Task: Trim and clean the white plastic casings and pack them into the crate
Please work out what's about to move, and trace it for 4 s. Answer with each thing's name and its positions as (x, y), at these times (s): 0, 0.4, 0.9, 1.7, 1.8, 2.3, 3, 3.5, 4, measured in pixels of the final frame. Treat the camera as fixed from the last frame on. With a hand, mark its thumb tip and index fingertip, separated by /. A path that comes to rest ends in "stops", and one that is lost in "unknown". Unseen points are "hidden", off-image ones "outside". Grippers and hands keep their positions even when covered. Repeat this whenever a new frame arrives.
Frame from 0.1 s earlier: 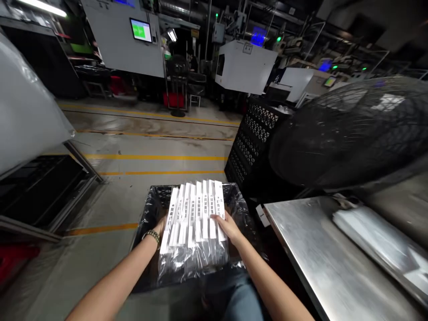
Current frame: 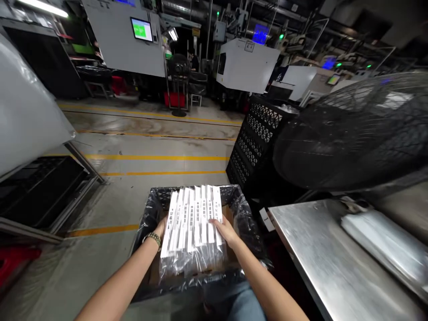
bundle of bagged white casings: (192, 226) (186, 231) (181, 233) (180, 221) stops
right hand: (211, 219)/(211, 214) (200, 221)/(200, 218) (196, 221)/(198, 219) (196, 247)/(200, 214) (196, 247)/(200, 214) (196, 248)/(204, 213) (199, 239)/(199, 220) (204, 252)/(205, 215) (199, 236)/(200, 227)

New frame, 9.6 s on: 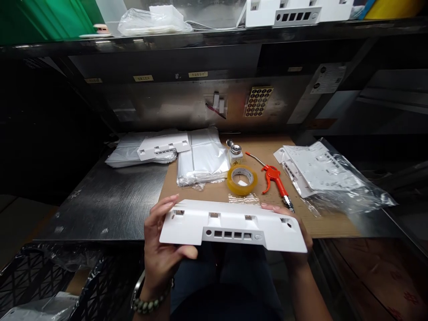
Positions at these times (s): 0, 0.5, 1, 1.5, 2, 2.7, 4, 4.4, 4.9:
white plastic casing: (233, 227) (241, 231) (231, 231) (219, 199) (213, 208) (209, 213) hidden (169, 198) (174, 206)
small white wiping pad: (242, 183) (242, 183) (242, 183) (242, 183) (242, 183) (242, 183) (236, 161) (235, 148) (199, 183)
left hand: (196, 252)/(172, 205) (204, 251)/(193, 252) (176, 197)/(204, 196) (152, 194)/(197, 180) (139, 216)/(187, 192) (186, 221)/(188, 218) unknown
right hand: (282, 225)/(274, 210) (290, 230)/(284, 216) unknown

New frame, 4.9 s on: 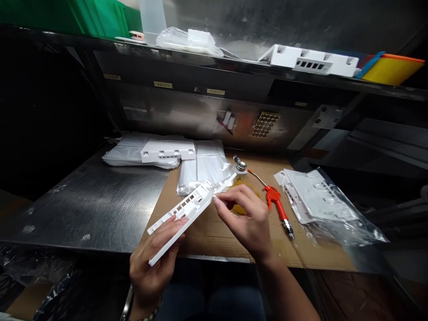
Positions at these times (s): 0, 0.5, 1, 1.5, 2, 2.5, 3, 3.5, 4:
white plastic casing: (182, 218) (191, 215) (196, 214) (204, 218) (232, 219) (203, 201) (199, 202) (200, 201) (174, 213)
small white wiping pad: (214, 198) (204, 218) (206, 216) (268, 192) (310, 242) (194, 245) (182, 253) (198, 241) (244, 212)
left hand: (178, 236)/(181, 227) (184, 238)/(191, 231) (186, 236)/(195, 229) (184, 238)/(187, 233) (192, 205)/(214, 206) (190, 196)/(188, 181) (191, 197)/(186, 181) (180, 201)/(175, 185) (140, 219)/(143, 196)
right hand: (219, 202)/(216, 202) (211, 218)/(207, 220) (217, 212)/(212, 213) (272, 189)/(262, 195) (316, 233)/(301, 234) (207, 247)/(200, 242) (195, 256)/(187, 254) (208, 242)/(202, 239) (246, 218)/(242, 215)

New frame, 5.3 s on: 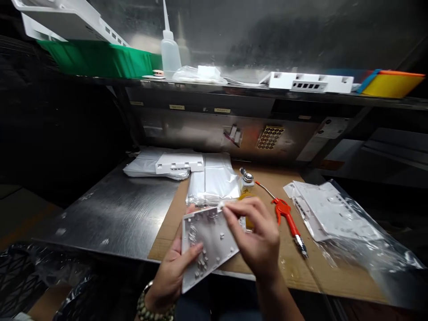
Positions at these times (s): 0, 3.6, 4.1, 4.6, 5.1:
white plastic casing: (209, 243) hidden hidden hidden (313, 235)
small white wiping pad: (221, 207) (248, 208) (248, 208) hidden hidden
orange air blow gun: (284, 214) outside (290, 213) (303, 210) (303, 210)
right hand: (229, 210)/(225, 205) outside (282, 201)/(285, 205) unknown

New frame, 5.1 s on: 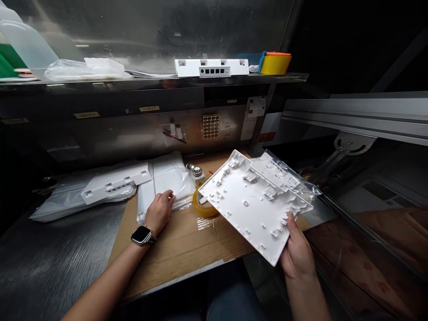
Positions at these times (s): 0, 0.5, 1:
white plastic casing: (254, 203) (219, 208) (202, 206)
left hand: (176, 198)/(173, 194) (174, 194)/(166, 189) (163, 187)/(159, 189)
right hand: (287, 211)/(276, 203) (243, 218)/(237, 212) (214, 221)/(213, 209)

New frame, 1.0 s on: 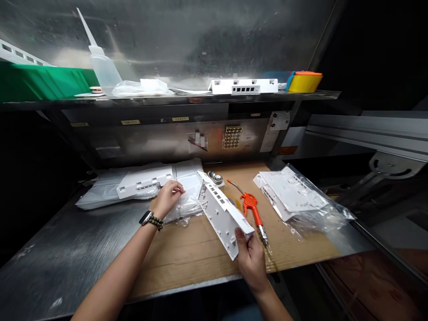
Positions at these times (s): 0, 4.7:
white plastic casing: (224, 214) (280, 196)
clear plastic bag: (184, 189) (292, 202)
left hand: (186, 191)/(182, 193) (150, 271)/(113, 223)
right hand: (236, 231)/(234, 219) (235, 245)/(236, 227)

